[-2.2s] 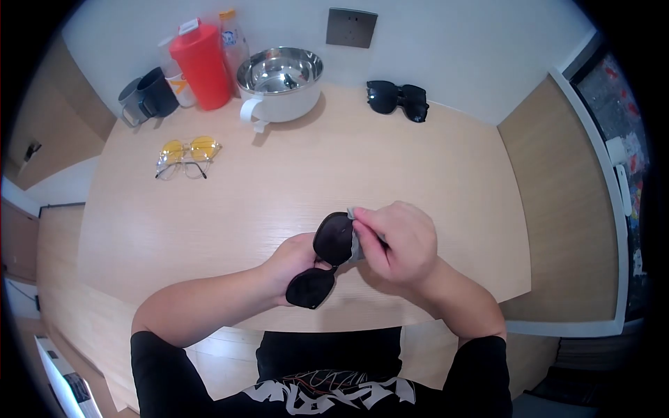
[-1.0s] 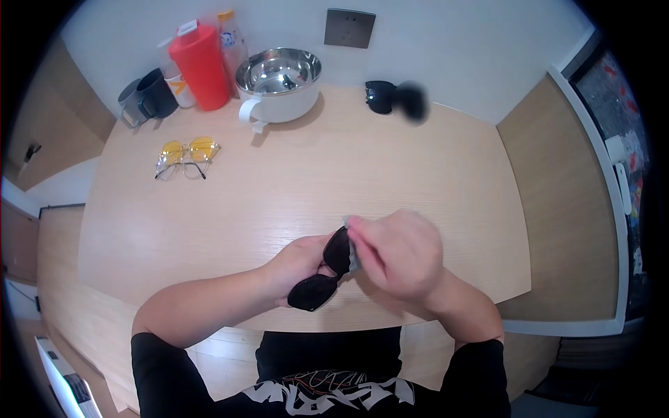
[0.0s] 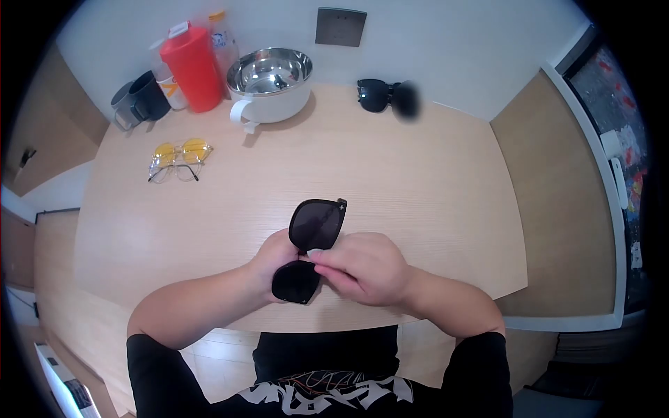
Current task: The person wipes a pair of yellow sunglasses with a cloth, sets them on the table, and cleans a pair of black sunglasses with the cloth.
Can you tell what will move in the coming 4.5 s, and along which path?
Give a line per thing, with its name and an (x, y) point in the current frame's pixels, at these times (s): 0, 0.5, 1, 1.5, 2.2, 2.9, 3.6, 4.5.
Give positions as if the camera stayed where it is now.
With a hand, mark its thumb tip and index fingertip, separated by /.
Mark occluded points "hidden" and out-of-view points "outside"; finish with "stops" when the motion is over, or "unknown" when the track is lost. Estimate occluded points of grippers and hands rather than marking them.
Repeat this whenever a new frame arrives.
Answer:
black sunglasses: (307, 252) (305, 249) (305, 242) (295, 226) (294, 228) (309, 236) (296, 230) (293, 228)
gray cleaning cloth: (315, 253) (314, 254) (304, 262) (309, 262) (325, 252) (332, 250) (309, 261) (332, 252)
left hand: (320, 228)/(316, 244) (317, 226)/(326, 238) (311, 215)/(308, 232) (293, 204)/(291, 223) (298, 212)/(288, 227) (297, 201)/(304, 223) (290, 209)/(288, 225) (292, 211)/(283, 227)
right hand: (327, 264)/(320, 252) (319, 263)/(315, 256) (313, 269)/(310, 258) (309, 255)/(309, 251) (302, 291)/(292, 289) (300, 294)/(283, 286) (312, 261)/(299, 249) (300, 292)/(282, 282)

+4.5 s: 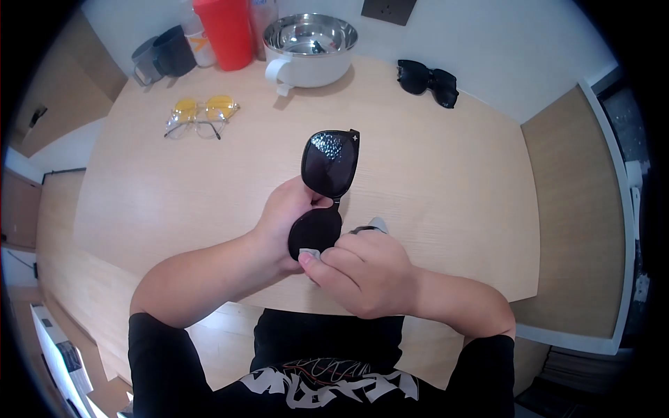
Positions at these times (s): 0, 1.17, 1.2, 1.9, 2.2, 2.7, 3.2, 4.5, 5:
black sunglasses: (326, 199) (314, 184) (315, 185) (318, 188) (322, 193) (320, 180) (337, 186) (327, 201) (317, 194)
gray cleaning cloth: (364, 230) (410, 178) (410, 178) (399, 165) (409, 169) (319, 250) (324, 237) (323, 251) (321, 258)
left hand: (327, 179)/(316, 196) (312, 162)/(305, 179) (312, 163)/(305, 179) (317, 165)/(308, 182) (319, 167)/(309, 189) (315, 163)/(321, 185) (328, 170)/(334, 188) (325, 174)/(333, 186) (316, 174)/(316, 187)
right hand: (328, 270)/(311, 257) (431, 161)/(439, 144) (424, 171)/(430, 152) (397, 175)/(409, 152) (404, 178)/(417, 162) (320, 232)/(351, 215) (317, 233)/(364, 205) (319, 246)/(349, 219) (309, 268)/(326, 223)

